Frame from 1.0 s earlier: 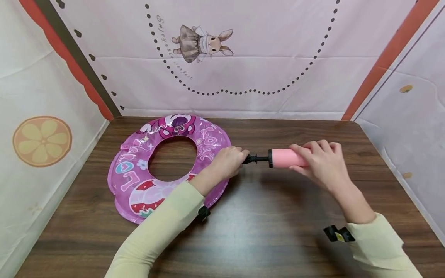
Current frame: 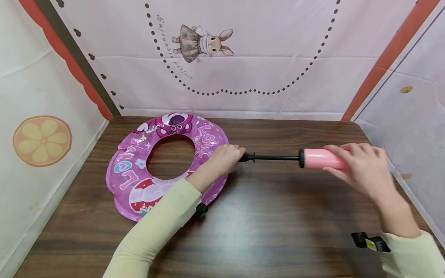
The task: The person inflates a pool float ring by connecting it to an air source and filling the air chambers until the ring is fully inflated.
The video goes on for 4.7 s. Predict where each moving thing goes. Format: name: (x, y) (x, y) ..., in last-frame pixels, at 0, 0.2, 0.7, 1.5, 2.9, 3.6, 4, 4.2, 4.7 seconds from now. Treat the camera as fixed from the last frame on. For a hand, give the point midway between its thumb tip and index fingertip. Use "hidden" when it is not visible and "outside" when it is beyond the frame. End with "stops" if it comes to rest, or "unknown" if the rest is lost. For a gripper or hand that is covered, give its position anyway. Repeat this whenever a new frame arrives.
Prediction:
pink hand air pump: (314, 158) (290, 157) (279, 154) (305, 154) (304, 156) (284, 155) (318, 157) (307, 157) (278, 156)
right hand: (320, 159) (292, 155) (277, 153) (312, 153) (311, 156) (282, 154) (324, 158) (314, 156) (273, 156)

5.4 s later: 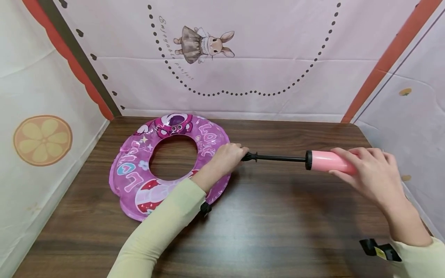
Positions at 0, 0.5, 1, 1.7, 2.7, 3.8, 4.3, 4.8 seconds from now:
pink hand air pump: (319, 161) (283, 157) (296, 156) (286, 157) (320, 156) (279, 153) stops
right hand: (327, 162) (279, 155) (300, 155) (283, 154) (328, 157) (275, 152) (255, 153) (248, 155)

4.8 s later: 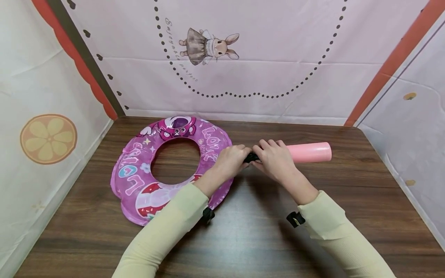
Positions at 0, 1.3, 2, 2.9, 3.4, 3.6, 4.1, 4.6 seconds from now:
pink hand air pump: (284, 154) (286, 156) (292, 154) (296, 157) (298, 152) (299, 155) (318, 148) (326, 151)
left hand: (247, 158) (223, 157) stops
right hand: (253, 158) (249, 157) (253, 155) (256, 159) (260, 156) (261, 157) (275, 149) (289, 144)

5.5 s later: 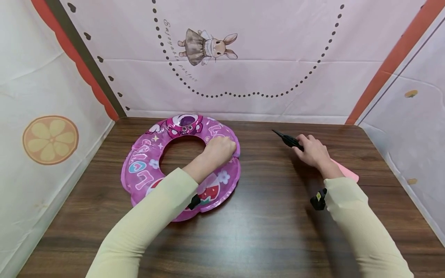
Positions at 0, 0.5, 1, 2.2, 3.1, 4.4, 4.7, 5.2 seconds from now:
right hand: (293, 144) (294, 146) (293, 146) (244, 152) (238, 155) (234, 152) (233, 154) (232, 159)

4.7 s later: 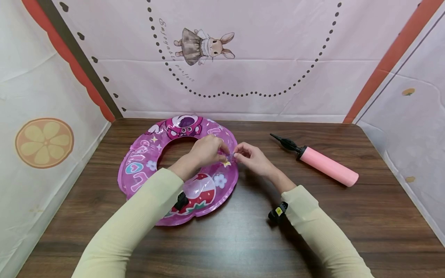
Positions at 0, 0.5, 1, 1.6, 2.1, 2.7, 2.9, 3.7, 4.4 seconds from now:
pink inflatable swim ring: (178, 168) (178, 169) (179, 169) (179, 170) (179, 170) (179, 170) (179, 170) (190, 170) (211, 168)
left hand: (225, 158) (226, 160) (226, 161) (227, 160) (227, 159) (227, 159) (227, 160) (229, 163) (248, 170)
right hand: (231, 155) (230, 159) (230, 160) (230, 160) (231, 160) (229, 160) (230, 160) (240, 157) (261, 158)

